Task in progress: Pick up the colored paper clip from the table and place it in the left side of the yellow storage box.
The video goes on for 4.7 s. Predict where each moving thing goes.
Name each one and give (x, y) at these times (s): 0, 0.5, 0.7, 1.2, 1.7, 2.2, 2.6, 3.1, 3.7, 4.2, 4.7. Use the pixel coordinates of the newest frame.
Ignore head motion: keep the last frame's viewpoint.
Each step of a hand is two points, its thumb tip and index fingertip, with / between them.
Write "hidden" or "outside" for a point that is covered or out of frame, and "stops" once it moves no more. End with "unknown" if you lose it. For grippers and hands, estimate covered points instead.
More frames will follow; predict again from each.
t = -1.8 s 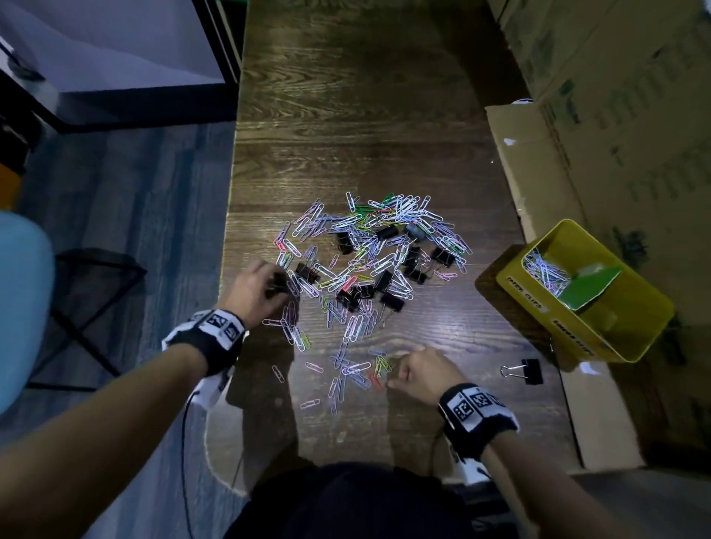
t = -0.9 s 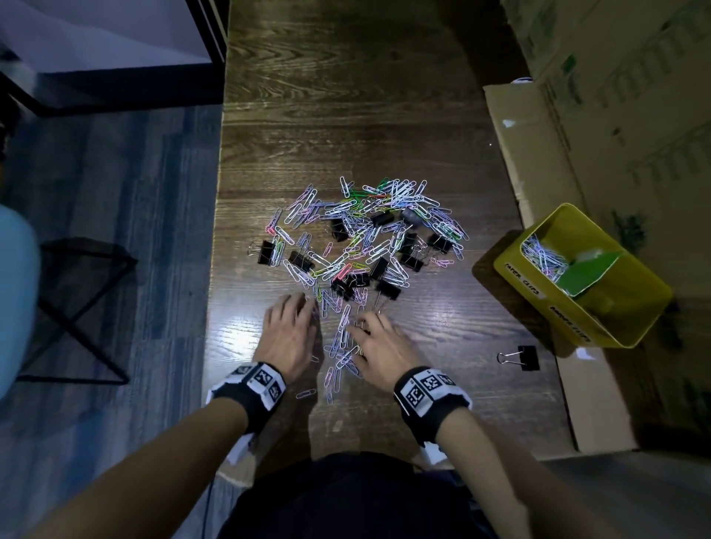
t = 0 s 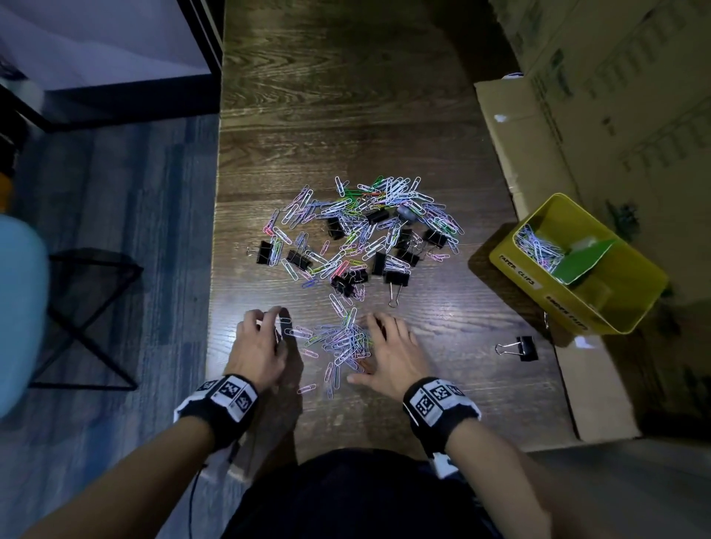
bunch of colored paper clips: (342, 343) (338, 347) (332, 350) (335, 349) (344, 346) (349, 340) (359, 327) (473, 261) (560, 238) (537, 248) hidden
bunch of colored paper clips: hidden hidden hidden hidden hidden hidden hidden hidden hidden (371, 328) (347, 331)
left hand: (282, 345)/(277, 312) (306, 379)/(288, 383) (318, 400)/(298, 403) (297, 359)/(290, 363) (342, 363)/(349, 317) (342, 339)/(344, 329) (342, 328)/(343, 317) (469, 257)/(469, 246) (546, 248)/(550, 243) (406, 274)/(410, 278) (341, 296)/(350, 264)
right hand: (347, 374)/(369, 313) (345, 385)/(357, 309) (346, 399)/(349, 327) (339, 397)/(365, 322) (352, 371)/(361, 329) (386, 348)/(377, 342) (388, 338)/(387, 326) (505, 289)/(511, 269) (578, 230)/(578, 221) (524, 240)/(517, 232) (364, 336)/(359, 295)

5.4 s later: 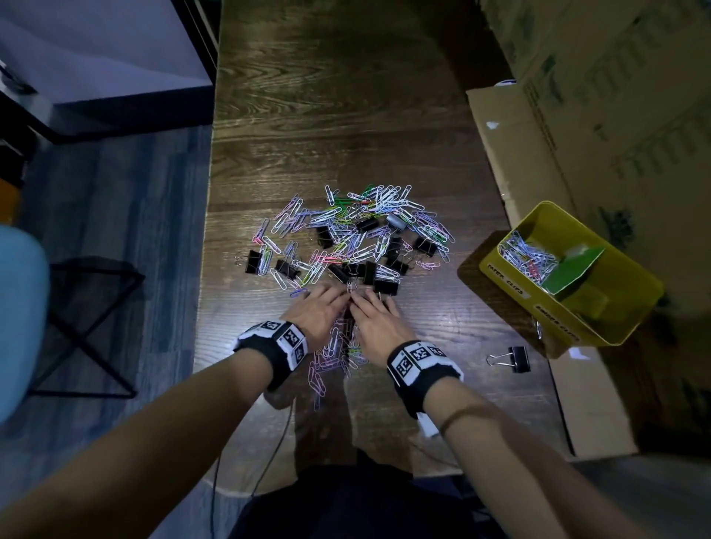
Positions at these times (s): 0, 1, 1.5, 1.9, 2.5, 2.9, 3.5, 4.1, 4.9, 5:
yellow storage box: (571, 275) (571, 275) (571, 275) (571, 275) (571, 275) (560, 269) (532, 293) stops
bunch of colored paper clips: (337, 345) (344, 357) (355, 352) (369, 323) (571, 245) (535, 247) hidden hidden hidden hidden
small bunch of colored paper clips: hidden hidden hidden (343, 363) (343, 363) (343, 363) (343, 363) (336, 367) (338, 378) (337, 378)
left hand: (325, 320)/(351, 289) (334, 368)/(345, 339) (325, 358)/(341, 357) (333, 334)/(343, 322) (543, 249)/(545, 237) (525, 288)/(520, 291) (325, 338)/(337, 303) (320, 400)/(324, 362) (330, 385)/(341, 357) (330, 387)/(339, 353)
right hand: (362, 330)/(350, 297) (356, 370)/(349, 343) (360, 358)/(366, 344) (390, 337)/(395, 322) (573, 255)/(584, 235) (534, 252)/(538, 243) (416, 339)/(408, 329) (356, 389)/(352, 352) (341, 395)/(346, 359) (343, 392)/(344, 360)

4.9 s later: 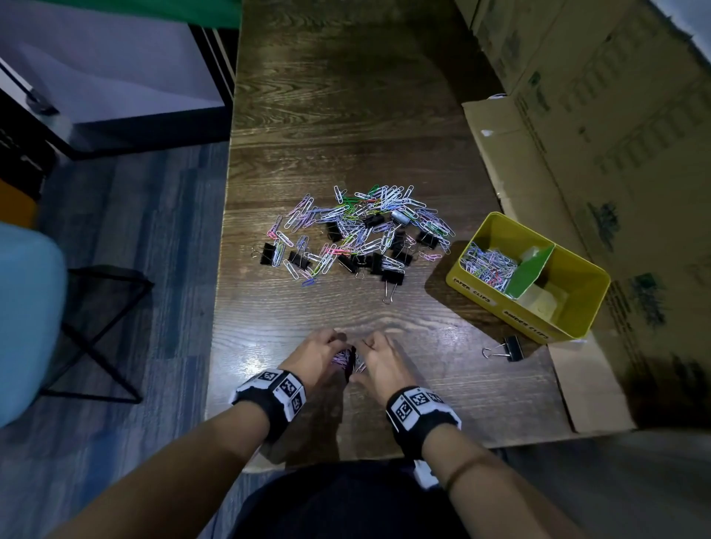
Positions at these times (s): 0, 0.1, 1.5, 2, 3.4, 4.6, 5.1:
small bunch of colored paper clips: (348, 359) (347, 359) (345, 362) (391, 303) hidden hidden hidden
bunch of colored paper clips: hidden hidden hidden hidden (295, 238) (295, 238) (307, 250)
bunch of black binder clips: (387, 258) (387, 258) (387, 258) (387, 258) (380, 258) (370, 260) (398, 242)
left hand: (340, 366)/(350, 341) (340, 368)/(348, 337) (334, 359)/(330, 360) (362, 310)/(356, 311) (293, 252)/(290, 233) (351, 272)/(353, 270) (308, 238)/(310, 216)
right hand: (350, 374)/(355, 342) (353, 371)/(353, 342) (365, 367)/(360, 368) (422, 314)/(424, 309) (394, 245)/(384, 236) (359, 240)/(372, 220) (340, 259)/(335, 229)

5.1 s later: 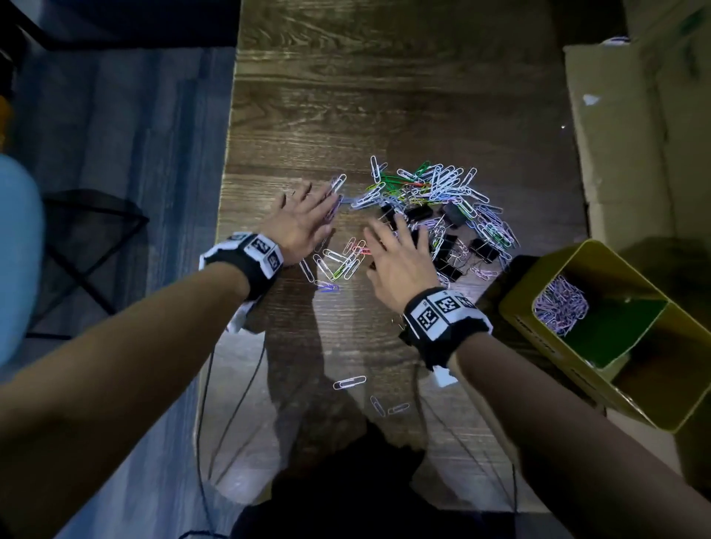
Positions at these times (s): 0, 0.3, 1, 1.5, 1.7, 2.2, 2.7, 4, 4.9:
bunch of colored paper clips: (328, 244) (345, 272) (344, 309) (361, 330) (362, 339) (354, 377) (366, 376) (644, 314) (597, 298)
bunch of black binder clips: (444, 247) (463, 242) (467, 252) stops
left hand: (331, 227)/(335, 196) (345, 302)/(351, 262) (328, 284)/(327, 251) (359, 335)/(350, 292) (380, 312)/(383, 273) (347, 372)/(348, 328) (360, 390)/(364, 362) (581, 305)/(582, 296) (571, 290)/(581, 282)
right hand: (369, 265)/(367, 223) (412, 268)/(396, 230) (373, 294)/(370, 256) (437, 346)/(413, 298) (420, 359)/(416, 328) (367, 408)/(385, 344) (371, 393)/(371, 353) (643, 331)/(673, 304) (571, 294)/(572, 266)

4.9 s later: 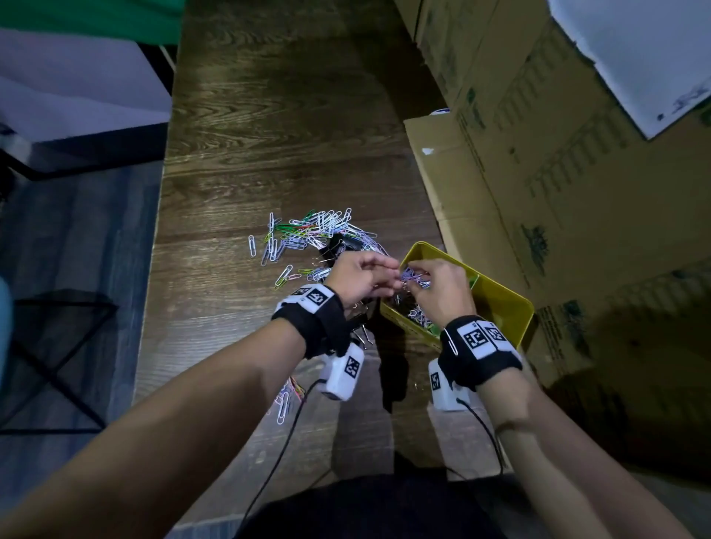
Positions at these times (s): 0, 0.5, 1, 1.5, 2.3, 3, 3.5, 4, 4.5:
small bunch of colored paper clips: (289, 397) (279, 391) (277, 391) (272, 385) (392, 282) (403, 278) hidden hidden hidden
few pale paper clips: hidden hidden hidden (261, 412) (261, 412) (261, 412) (267, 403) (282, 400) (286, 400)
left hand: (394, 277)/(398, 270) (284, 393)/(289, 363) (273, 397)/(284, 382) (264, 387)/(272, 380) (381, 290)/(381, 283) (366, 287)/(371, 287) (261, 419)/(275, 389) (276, 410)/(283, 398) (266, 442)/(269, 417)
right hand: (408, 283)/(407, 263) (294, 424)/(302, 364) (304, 391)/(299, 384) (315, 393)/(306, 390) (411, 298)/(416, 281) (399, 274)/(392, 264) (314, 385)/(291, 364) (309, 391)/(300, 383) (311, 390)/(309, 390)

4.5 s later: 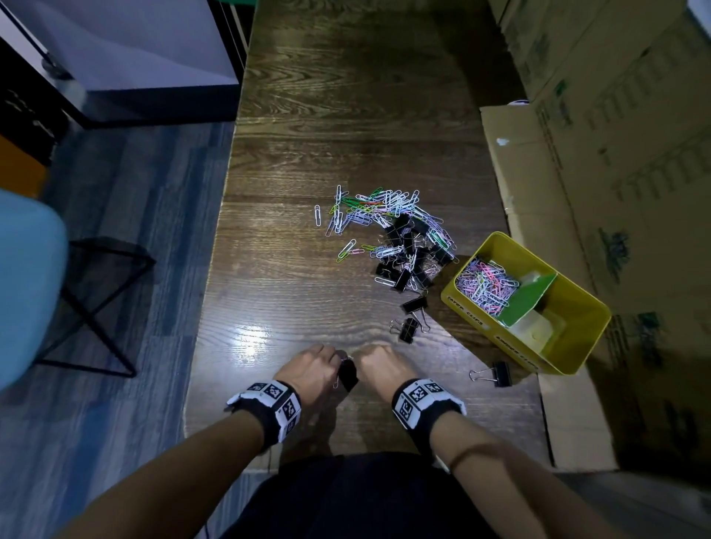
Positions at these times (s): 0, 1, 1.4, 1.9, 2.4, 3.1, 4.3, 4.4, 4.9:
yellow storage box: (526, 304) (526, 304) (526, 304) (526, 304) (526, 304) (552, 271) (559, 266) stops
few pale paper clips: (344, 369) (333, 357) (339, 359) (368, 322) (519, 268) hidden hidden hidden hidden
bunch of black binder clips: (408, 255) (408, 255) (408, 255) (408, 255) (408, 255) (408, 255) (414, 249) (416, 249) (447, 275)
left hand: (320, 406)/(325, 383) (331, 349)/(313, 359) (332, 359)/(328, 358) (366, 326)/(361, 335) (508, 273)/(507, 284) (389, 253)/(392, 218) (414, 232)/(413, 224) (416, 233)/(413, 227) (445, 267)/(444, 258)
right hand: (368, 363)/(363, 363) (329, 374)/(358, 380) (353, 366)/(355, 362) (388, 329)/(399, 348) (516, 280)/(515, 266) (523, 298)/(504, 278) (432, 258)/(430, 243) (437, 256)/(432, 246) (465, 286)/(463, 283)

